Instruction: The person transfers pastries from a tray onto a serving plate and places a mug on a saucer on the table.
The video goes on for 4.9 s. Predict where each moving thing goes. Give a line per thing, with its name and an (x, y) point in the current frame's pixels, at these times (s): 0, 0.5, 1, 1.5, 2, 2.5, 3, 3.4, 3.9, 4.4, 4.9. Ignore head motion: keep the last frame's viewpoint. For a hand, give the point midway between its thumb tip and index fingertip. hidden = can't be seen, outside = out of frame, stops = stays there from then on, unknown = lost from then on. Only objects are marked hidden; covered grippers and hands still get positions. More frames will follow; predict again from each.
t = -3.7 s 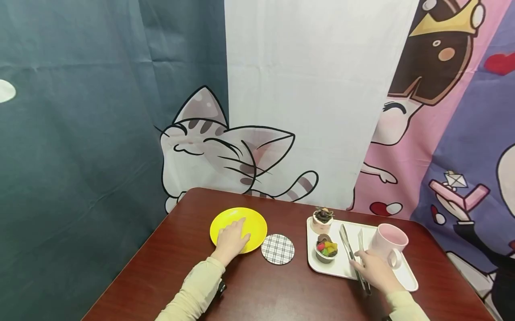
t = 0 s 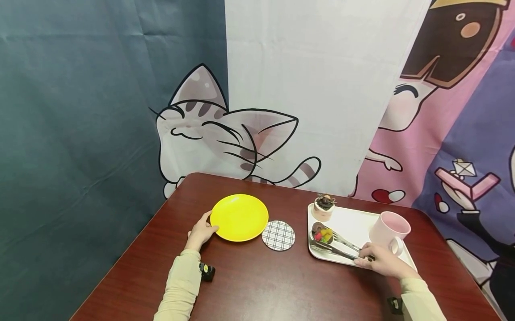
metal tongs: (344, 249) (341, 248) (339, 244) (322, 236) (295, 227) (272, 221) (251, 222) (243, 218) (243, 220) (247, 220) (253, 225)
fruit-topped pastry: (323, 236) (322, 236) (320, 232) (303, 224) (278, 214) (258, 210) (240, 209) (231, 208) stops
right hand: (358, 267) (355, 262) (351, 256) (333, 249) (303, 241) (279, 235) (259, 234) (248, 231) (248, 233) (255, 234) (264, 241)

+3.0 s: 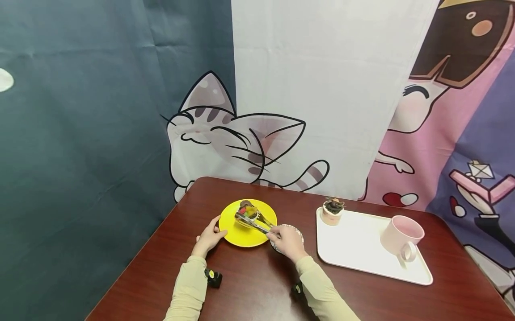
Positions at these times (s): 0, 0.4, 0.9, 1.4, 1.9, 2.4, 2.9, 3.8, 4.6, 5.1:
metal tongs: (259, 225) (251, 221) (250, 223) (255, 223) (260, 228) (287, 230) (302, 227) (338, 237) (361, 239) (354, 230)
fruit-topped pastry: (248, 212) (239, 211) stops
right hand: (267, 237) (255, 234) (255, 236) (262, 237) (272, 244) (296, 247) (310, 247) (347, 246) (372, 248) (365, 237)

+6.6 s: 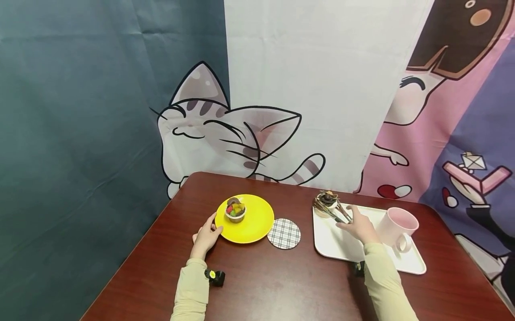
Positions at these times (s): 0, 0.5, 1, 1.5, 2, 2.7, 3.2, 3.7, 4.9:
metal tongs: (339, 214) (337, 216) (338, 216) (338, 213) (320, 210) (290, 216) (277, 222) (270, 224) (287, 228)
chocolate-topped cream cake: (326, 203) (326, 203) (326, 203) (325, 198) (307, 198) (276, 202) (262, 210) (254, 213) (253, 210)
right hand: (343, 219) (341, 228) (341, 228) (341, 222) (324, 220) (293, 224) (281, 229) (276, 233) (293, 239)

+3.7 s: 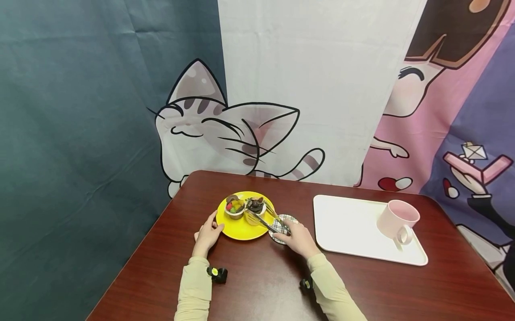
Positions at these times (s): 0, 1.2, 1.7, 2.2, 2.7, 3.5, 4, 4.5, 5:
metal tongs: (270, 221) (288, 224) (328, 219) (345, 222) (352, 229) (355, 232) (357, 238) (361, 242) (361, 242)
right hand: (277, 230) (294, 235) (332, 231) (350, 235) (358, 241) (361, 240) (367, 237) (406, 235) (423, 232)

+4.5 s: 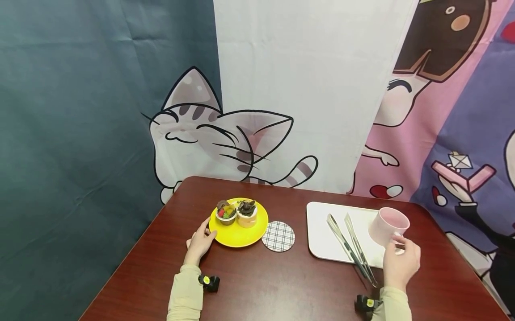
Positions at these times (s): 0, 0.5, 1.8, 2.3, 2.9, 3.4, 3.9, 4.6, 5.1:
pink mug: (389, 226) (389, 226) (390, 231) (390, 232) (386, 226) (381, 218) (361, 213) (332, 209) (305, 215)
right hand: (396, 241) (413, 238) (390, 245) (389, 245) (391, 240) (388, 233) (370, 230) (343, 227) (318, 230)

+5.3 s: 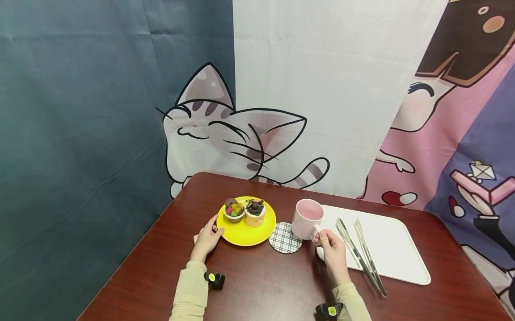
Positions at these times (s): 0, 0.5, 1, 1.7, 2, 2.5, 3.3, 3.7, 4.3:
pink mug: (307, 219) (289, 224) (289, 225) (292, 227) stops
right hand: (318, 236) (300, 239) (301, 240) (306, 242) stops

